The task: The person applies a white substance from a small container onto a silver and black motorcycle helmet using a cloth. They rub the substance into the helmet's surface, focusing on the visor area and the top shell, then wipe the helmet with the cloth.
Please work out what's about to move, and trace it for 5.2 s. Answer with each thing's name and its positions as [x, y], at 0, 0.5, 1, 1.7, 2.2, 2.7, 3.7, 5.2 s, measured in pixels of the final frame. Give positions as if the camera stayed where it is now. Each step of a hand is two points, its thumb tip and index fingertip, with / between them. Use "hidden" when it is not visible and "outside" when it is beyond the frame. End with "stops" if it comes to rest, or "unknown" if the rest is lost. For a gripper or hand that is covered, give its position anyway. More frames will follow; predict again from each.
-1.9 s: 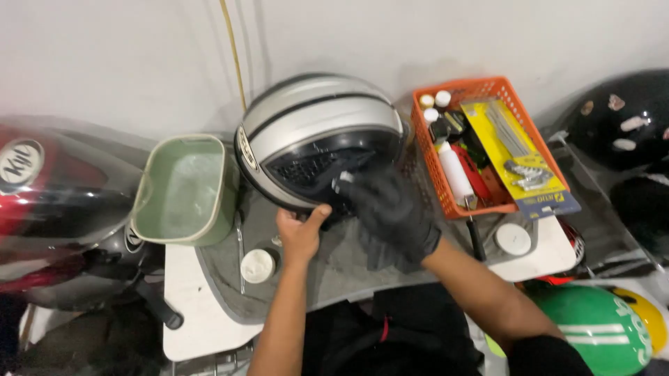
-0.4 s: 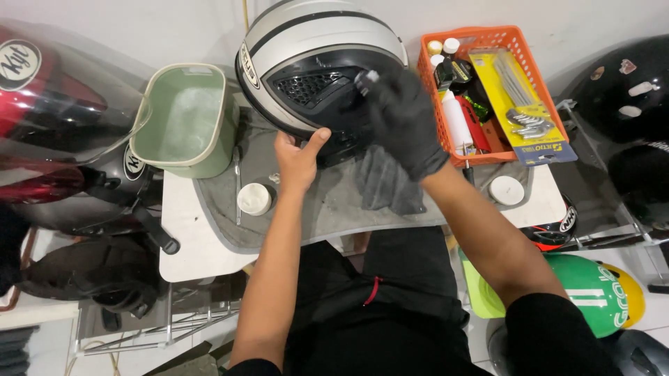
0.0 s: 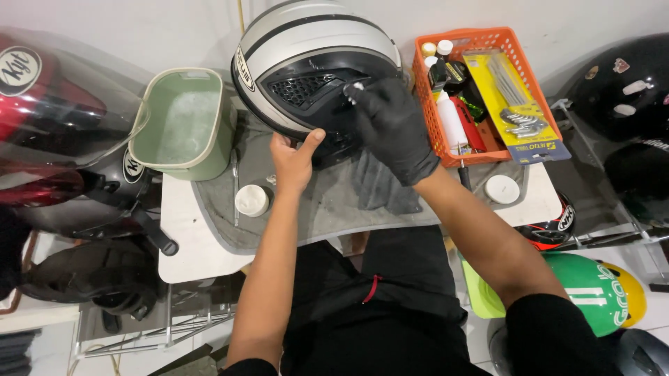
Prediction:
small white paste jar: [252, 201] [252, 201] [252, 201] [250, 201] [248, 202] [303, 205] [317, 200] [263, 183]
small white cloth wad: [354, 92] [369, 89] [391, 103] [369, 194] [372, 198] [374, 218] hidden [356, 117]
left hand: [323, 134]/[297, 113] [324, 137]/[299, 118] [325, 149]/[281, 124] [267, 213]/[230, 194] [268, 208]/[236, 193] [322, 215]/[283, 189] [320, 197]/[305, 191] [283, 195]/[247, 177]
right hand: [361, 104]/[350, 90] [365, 93]/[369, 74] [392, 103]/[401, 88] [373, 192]/[368, 179] [379, 191]/[373, 185] [373, 222]/[375, 208] [333, 222]/[326, 204] [359, 132]/[358, 117]

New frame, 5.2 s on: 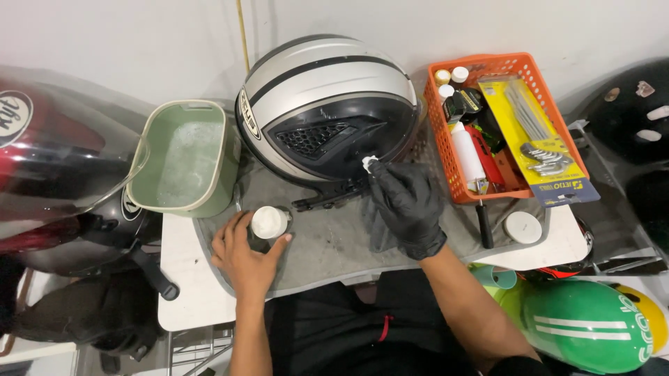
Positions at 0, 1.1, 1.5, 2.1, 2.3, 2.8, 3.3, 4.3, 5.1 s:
small white cloth wad: [370, 163] [363, 172] [377, 161] [407, 135] [356, 170] [389, 141] [372, 136] [334, 155] [375, 144]
left hand: [291, 236]/[252, 217] [258, 120]/[252, 81] [279, 112]/[271, 93] [289, 113]/[273, 97] stops
right hand: [373, 178]/[373, 163] [368, 183]/[365, 167] [382, 170]/[379, 159] [411, 144]/[407, 127] [359, 183]/[357, 169] [392, 153]/[392, 137] [376, 149]/[372, 129] [336, 171]/[330, 160] [378, 155]/[376, 138]

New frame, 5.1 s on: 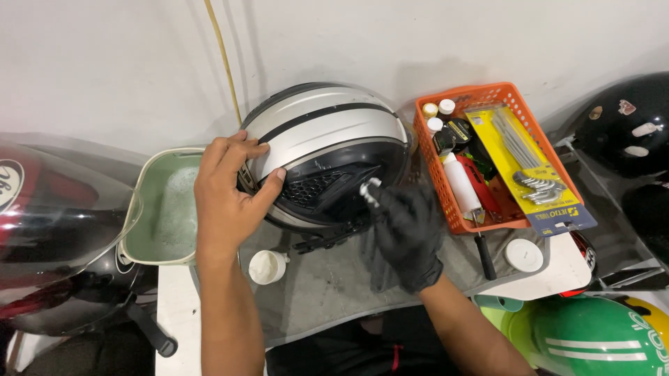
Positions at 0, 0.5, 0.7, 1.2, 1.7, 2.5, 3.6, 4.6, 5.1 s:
small white cloth wad: [370, 190] [351, 206] [363, 203] [362, 192] [366, 189] [360, 189] [353, 199] [354, 198] [393, 163]
left hand: [282, 168]/[267, 153] [282, 166]/[267, 152] [282, 169]/[267, 153] [283, 168]/[268, 153] [284, 167]/[269, 133] [303, 171]/[271, 130] stops
right hand: [373, 200]/[370, 184] [356, 219]/[351, 207] [360, 207]/[362, 191] [371, 198]/[366, 189] [371, 199]/[370, 184] [362, 196]/[367, 199] [361, 207]/[357, 196] [360, 201]/[359, 200] [391, 165]/[394, 161]

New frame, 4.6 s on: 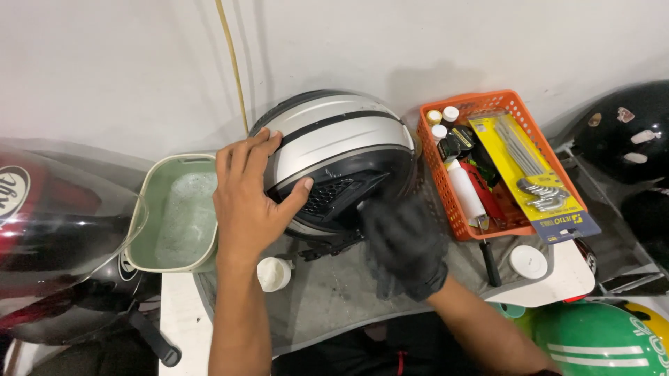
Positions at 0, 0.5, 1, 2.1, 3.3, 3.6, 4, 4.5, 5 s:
small white cloth wad: [362, 206] [400, 171] [388, 172] [360, 220] [336, 223] [395, 221] [471, 230] [482, 267] [451, 266]
left hand: [314, 179]/[282, 138] [312, 179]/[281, 140] [311, 180]/[280, 139] [312, 179]/[281, 138] [310, 179]/[281, 138] [312, 180]/[282, 138] [307, 182]/[279, 141] [315, 300]/[306, 283] [370, 327]/[367, 317]
right hand: [368, 209]/[367, 208] [399, 173]/[401, 169] [390, 177]/[391, 169] [372, 222]/[372, 213] [351, 233]/[348, 223] [401, 217]/[403, 206] [468, 243]/[475, 223] [489, 265]/[480, 256] [458, 265]/[453, 251]

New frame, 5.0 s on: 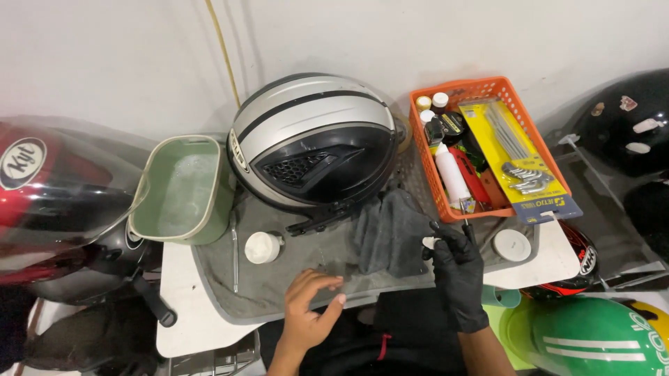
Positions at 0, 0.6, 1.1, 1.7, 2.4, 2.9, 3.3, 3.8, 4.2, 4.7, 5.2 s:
silver and black helmet: [313, 144] [313, 144] [313, 144] [315, 145] [309, 157] [310, 151] [310, 151] [310, 151] [310, 151] [310, 151] [316, 157]
small white cloth wad: [430, 242] [422, 231] [420, 224] [423, 230] [425, 234] [425, 235] [426, 237] [425, 237] [424, 236] [427, 235] [404, 215]
left hand: [344, 291]/[342, 283] [325, 296]/[324, 286] [367, 272]/[369, 233] [239, 185]/[263, 168] [213, 128]/[247, 137] [200, 123]/[221, 118] [336, 223]/[321, 133] [356, 258]/[365, 180] [269, 156]/[260, 97] [267, 151]/[256, 99] [236, 118]/[269, 124]
right hand: [435, 241]/[432, 228] [420, 236]/[424, 218] [420, 231]/[424, 218] [424, 236]/[428, 223] [425, 238]/[426, 227] [427, 240]/[427, 229] [427, 240]/[425, 232] [426, 239]/[425, 231] [426, 239]/[424, 229] [427, 236]/[428, 227] [406, 218]/[405, 209]

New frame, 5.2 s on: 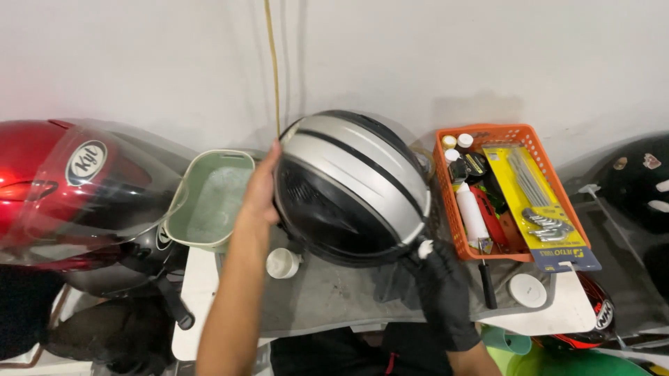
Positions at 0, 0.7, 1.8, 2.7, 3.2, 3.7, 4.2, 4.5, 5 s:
silver and black helmet: [352, 188] [342, 196] [319, 173] [329, 188] [328, 205] [325, 203] stops
small white cloth wad: [425, 249] [440, 176] [439, 281] [414, 169] [344, 142] [341, 179] [338, 153] [336, 158] [332, 194]
dark grey towel: [397, 283] [397, 283] [410, 249] [368, 200] stops
left hand: [280, 143]/[307, 150] [338, 262]/[328, 217] [361, 246]/[335, 207] [344, 264]/[334, 228] [341, 296]/[332, 255] [342, 292]/[331, 250] [345, 284]/[327, 247] stops
right hand: [427, 252]/[427, 243] [450, 174]/[444, 166] [435, 281]/[428, 270] [415, 180]/[417, 163] [350, 148]/[342, 138] [349, 186]/[339, 180] [350, 157]/[337, 152] [350, 171]/[342, 163] [334, 200]/[345, 198]

